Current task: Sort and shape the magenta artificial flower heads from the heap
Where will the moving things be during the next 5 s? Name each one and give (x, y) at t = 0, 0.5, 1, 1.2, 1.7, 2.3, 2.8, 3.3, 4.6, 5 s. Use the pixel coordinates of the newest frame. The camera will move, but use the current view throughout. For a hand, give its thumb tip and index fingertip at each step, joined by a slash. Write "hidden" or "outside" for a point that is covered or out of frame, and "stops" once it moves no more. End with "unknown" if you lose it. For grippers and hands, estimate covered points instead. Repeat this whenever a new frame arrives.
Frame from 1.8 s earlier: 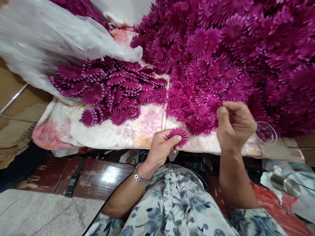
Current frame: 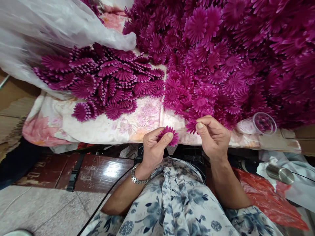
small stack of magenta flower heads: (169, 136) (177, 134) (174, 138) (173, 137) (164, 135) (156, 130) (164, 134) (175, 137) (168, 131) (166, 130)
left hand: (174, 133)/(173, 142) (180, 134)/(182, 126) (178, 140)/(182, 131) (176, 137)/(177, 137) (170, 133)/(170, 135) (163, 130)/(164, 119) (170, 130)/(169, 134) (174, 135)/(173, 140) (167, 128)/(166, 131) (166, 127)/(163, 128)
right hand: (195, 126)/(191, 128) (186, 129)/(188, 140) (181, 129)/(188, 142) (180, 131)/(180, 141) (177, 139)/(173, 135) (181, 135)/(176, 137) (176, 136)/(174, 131) (180, 139)/(178, 132) (182, 137)/(184, 139) (182, 133)/(185, 141)

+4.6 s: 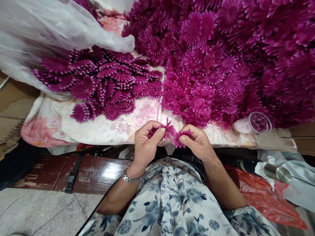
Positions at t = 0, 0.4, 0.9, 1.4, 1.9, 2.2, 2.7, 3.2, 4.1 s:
small stack of magenta flower heads: (165, 130) (163, 130) (170, 116) (166, 130) (163, 129) (159, 127) (171, 128) (174, 130) (176, 133)
magenta flower head: (181, 138) (180, 137) (193, 113) hidden hidden hidden hidden hidden hidden
left hand: (164, 128)/(163, 130) (163, 127)/(160, 128) (179, 110)/(181, 112) (163, 119)/(170, 117) (159, 121)/(166, 115) (152, 118)/(163, 110) (168, 126)/(168, 125) (171, 128)/(171, 131) (168, 129)/(173, 127)
right hand: (179, 137)/(181, 138) (179, 133)/(182, 140) (197, 111)/(193, 107) (193, 131)/(188, 123) (167, 131)/(168, 124) (159, 139)/(161, 126) (172, 129)/(169, 128) (176, 129)/(173, 128) (180, 127)/(181, 136)

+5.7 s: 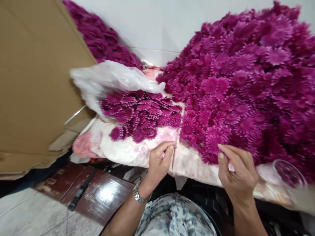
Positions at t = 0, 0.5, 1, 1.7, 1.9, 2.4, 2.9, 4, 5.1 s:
thick stack of magenta flower heads: (116, 134) (116, 134) (114, 136) (152, 152) hidden hidden hidden hidden hidden
left hand: (171, 147)/(177, 146) (132, 146)/(139, 143) (119, 141)/(121, 134) (138, 137)/(147, 153) (137, 135)/(147, 154) (164, 142)/(169, 134) (160, 141)/(168, 129) (159, 138)/(169, 130) (155, 142)/(173, 134)
right hand: (220, 154)/(218, 146) (146, 134)/(144, 131) (138, 123)/(136, 126) (166, 169)/(156, 168) (171, 173)/(163, 171) (163, 129)/(161, 117) (156, 149)/(157, 129) (160, 131)/(159, 120) (162, 143)/(159, 128)

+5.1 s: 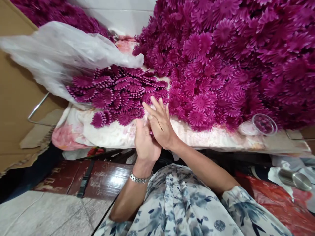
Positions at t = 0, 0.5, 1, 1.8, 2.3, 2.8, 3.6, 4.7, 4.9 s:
thick stack of magenta flower heads: hidden hidden hidden (166, 129) (173, 127) stops
left hand: (138, 116)/(158, 106) (149, 122)/(159, 111) (148, 119)/(158, 109) (148, 117)/(159, 116) (161, 125)/(163, 120) unknown
right hand: (146, 116)/(142, 103) (144, 121)/(136, 110) (148, 123)/(139, 111) (166, 133)/(165, 126) (180, 133)/(178, 122) (253, 131)/(257, 124) (271, 137)/(266, 130) (118, 143)/(121, 113) (143, 126)/(137, 118)

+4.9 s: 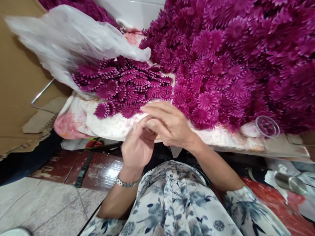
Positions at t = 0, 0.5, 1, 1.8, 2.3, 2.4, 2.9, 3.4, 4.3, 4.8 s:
thick stack of magenta flower heads: (176, 124) (177, 124) (175, 123) hidden hidden hidden hidden (170, 124) (197, 115) (192, 119)
left hand: (137, 119)/(154, 120) (166, 120)/(168, 119) (176, 118)/(174, 122) (187, 125)/(191, 129) (161, 124)/(167, 109) (154, 127)/(157, 107) (147, 111)/(162, 102) (166, 110)/(175, 107) (204, 112)/(203, 105) (194, 113)/(195, 107)
right hand: (151, 117)/(144, 110) (182, 129)/(179, 130) (184, 139)/(181, 136) (181, 131)/(177, 110) (153, 133)/(157, 100) (139, 149)/(147, 109) (140, 125)/(149, 92) (176, 124)/(174, 119) (206, 112)/(203, 112) (207, 112)/(201, 115)

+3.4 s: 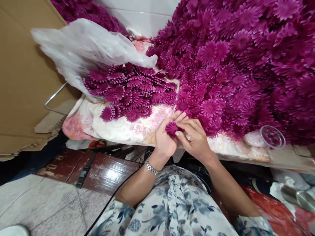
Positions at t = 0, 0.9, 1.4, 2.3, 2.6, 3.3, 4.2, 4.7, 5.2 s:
thick stack of magenta flower heads: (173, 129) (204, 119) (198, 123) (189, 125) (191, 125) (194, 127) (205, 130) (194, 130) (189, 127)
left hand: (170, 116)/(179, 113) (207, 120)/(207, 113) (198, 121)/(198, 114) (193, 125)/(193, 122) (195, 125)/(193, 123) (198, 131)/(198, 126) (215, 129)/(212, 130) (200, 118)/(198, 121) (191, 113)/(192, 117)
right hand: (179, 131)/(177, 125) (209, 120)/(207, 119) (210, 120)/(204, 122) (201, 133)/(202, 121) (201, 134)/(201, 121) (217, 126)/(212, 123) (219, 126)/(215, 114) (230, 92)/(235, 79) (225, 96)/(221, 93)

